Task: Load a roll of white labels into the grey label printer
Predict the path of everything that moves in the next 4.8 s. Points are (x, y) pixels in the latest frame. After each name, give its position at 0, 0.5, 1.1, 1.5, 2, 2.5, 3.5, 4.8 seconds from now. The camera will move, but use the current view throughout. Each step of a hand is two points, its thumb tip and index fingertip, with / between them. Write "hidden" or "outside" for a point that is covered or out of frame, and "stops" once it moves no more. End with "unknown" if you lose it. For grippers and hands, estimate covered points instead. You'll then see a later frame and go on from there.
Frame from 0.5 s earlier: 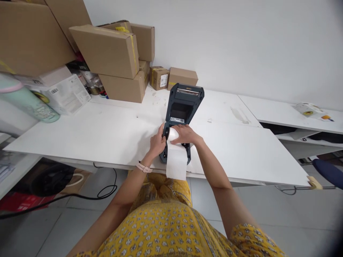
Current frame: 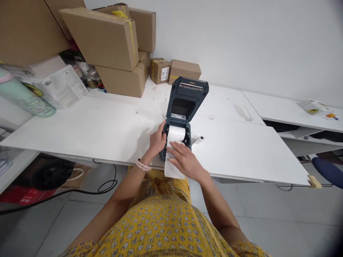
grey label printer: (178, 121) (178, 121) (178, 121) (178, 121) (178, 138) (177, 139) (180, 139) (182, 135)
left hand: (164, 134)/(165, 121) (165, 134)/(166, 123) (166, 134)/(166, 125) (171, 156)/(160, 140) (163, 157)/(153, 141) (169, 145)/(164, 135) (174, 171)/(169, 176) (157, 133)/(166, 125)
right hand: (170, 158)/(166, 147) (167, 165)/(166, 150) (165, 166)/(165, 150) (222, 90)/(216, 79) (192, 150)/(185, 145) (189, 162)/(182, 151) (184, 154)/(180, 145) (202, 149)/(200, 128)

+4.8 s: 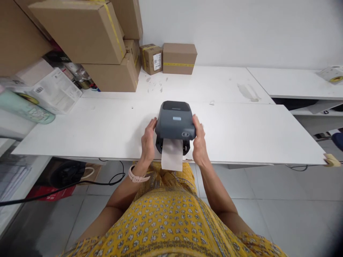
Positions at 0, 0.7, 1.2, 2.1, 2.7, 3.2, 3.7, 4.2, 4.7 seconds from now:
grey label printer: (175, 126) (174, 112) stops
large white label roll: hidden (173, 126) (175, 123) (219, 130) stops
small white paper roll: (199, 127) (199, 127) (199, 127) (199, 127) (214, 128) (173, 131) (173, 130) (172, 131) (172, 133)
left hand: (148, 127)/(158, 118) (161, 129)/(160, 123) (160, 129)/(160, 123) (159, 129)/(160, 122) (160, 129)/(161, 122) (163, 129)/(160, 122) (164, 127)/(161, 123) (164, 128)/(161, 122) (171, 135)/(175, 128)
right hand: (195, 139)/(193, 116) (171, 117)/(170, 107) (176, 133)/(169, 110) (210, 136)/(213, 125) (221, 124)/(208, 112) (171, 132)/(168, 129) (170, 132)/(168, 130) (167, 139)/(170, 136) (168, 139)/(169, 135)

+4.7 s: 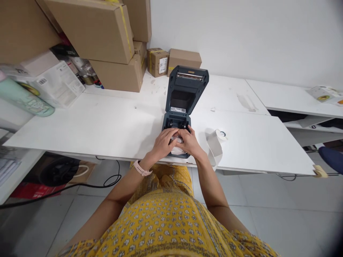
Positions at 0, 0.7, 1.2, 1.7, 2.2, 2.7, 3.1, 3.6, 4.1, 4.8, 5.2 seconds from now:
grey label printer: (178, 116) (178, 116) (178, 116) (178, 116) (178, 116) (178, 116) (178, 116) (178, 116) (177, 134) stops
left hand: (175, 138)/(179, 131) (177, 144)/(181, 139) (176, 144)/(181, 142) (176, 145)/(181, 143) (177, 150)/(182, 146) (181, 163)/(182, 147) (178, 160)/(182, 148) (178, 175)/(182, 169) (154, 142)/(156, 134) (166, 140)/(162, 131) (176, 157)/(178, 166)
right hand: (171, 141)/(173, 137) (182, 123)/(184, 117) (184, 124)/(185, 116) (184, 123)/(184, 118) (183, 123)/(183, 119) (183, 124)/(183, 119) (181, 124)/(183, 120) (219, 71)/(210, 60) (191, 140)/(185, 137) (188, 141)/(194, 129) (186, 144)/(177, 138)

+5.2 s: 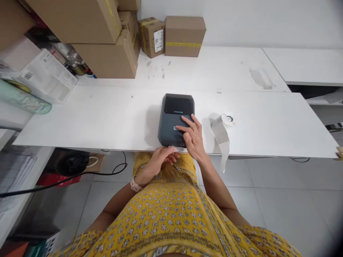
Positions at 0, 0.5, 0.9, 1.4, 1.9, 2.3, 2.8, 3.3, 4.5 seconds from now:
grey label printer: (176, 121) (176, 121) (178, 120) (177, 102) stops
small white paper roll: (175, 123) (175, 123) (175, 123) (175, 123) (175, 123) (175, 122) (203, 121) (204, 121) (201, 121)
left hand: (175, 148)/(178, 157) (174, 151)/(173, 161) (154, 131)/(158, 118) (167, 111)/(162, 101) (168, 118)/(163, 107) (163, 118)/(162, 115) (161, 118)/(161, 113) (161, 118)/(160, 112) unknown
right hand: (185, 134)/(176, 128) (173, 137)/(173, 130) (198, 138)/(200, 120) (198, 65)/(220, 34) (191, 95)/(187, 84) (173, 120)/(168, 120) (203, 127)/(194, 113) (203, 125)/(197, 116) (144, 186)/(135, 176)

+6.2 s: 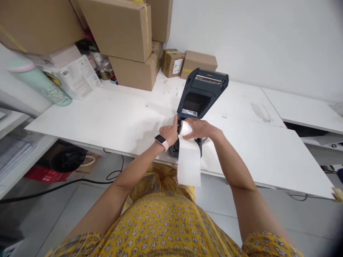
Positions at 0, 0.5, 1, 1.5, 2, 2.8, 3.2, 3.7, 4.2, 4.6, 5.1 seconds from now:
grey label printer: (190, 117) (190, 117) (190, 117) (190, 117) (189, 118) (187, 135) stops
left hand: (174, 131)/(175, 114) (174, 132)/(179, 116) (174, 132)/(182, 123) (187, 141)/(191, 133) (188, 169)/(193, 156) (182, 145)/(173, 131) (182, 144)/(175, 132) (179, 163)/(168, 149) (184, 168)/(181, 176) (182, 169)/(180, 176) (167, 149)/(169, 141)
right hand: (184, 137)/(184, 125) (183, 139)/(180, 128) (182, 154)/(178, 144) (182, 159)/(178, 152) (239, 72)/(225, 68) (198, 156)/(196, 146) (201, 157)/(195, 147) (201, 154)/(195, 148) (196, 148)/(189, 142) (194, 147)/(187, 142) (204, 155)/(205, 140)

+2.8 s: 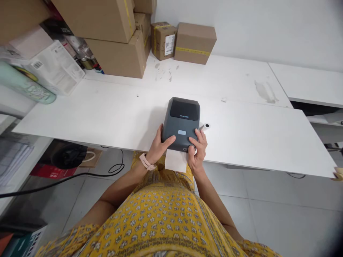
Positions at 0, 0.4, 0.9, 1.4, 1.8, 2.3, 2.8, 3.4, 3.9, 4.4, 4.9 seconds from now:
grey label printer: (181, 125) (181, 125) (182, 126) (182, 126) (182, 126) (182, 126) (184, 123) (184, 106) stops
large white label roll: (181, 121) (181, 121) (181, 121) (181, 121) (181, 121) (181, 121) (181, 121) (181, 121) (181, 121) (230, 134) (225, 136)
left hand: (173, 138)/(164, 122) (174, 137)/(167, 123) (172, 156)/(162, 142) (177, 162)/(175, 168) (175, 163)/(174, 168) (158, 143)/(160, 134) (157, 131)/(165, 118) (168, 122)/(167, 111) stops
right hand: (192, 147)/(189, 137) (196, 148)/(188, 139) (194, 145)/(188, 139) (188, 140)/(182, 133) (186, 139)/(180, 134) (197, 146)/(198, 130) (206, 142)/(205, 119) (204, 75)/(209, 53) (176, 128)/(173, 110) (224, 141)/(228, 123) (234, 133)/(235, 118)

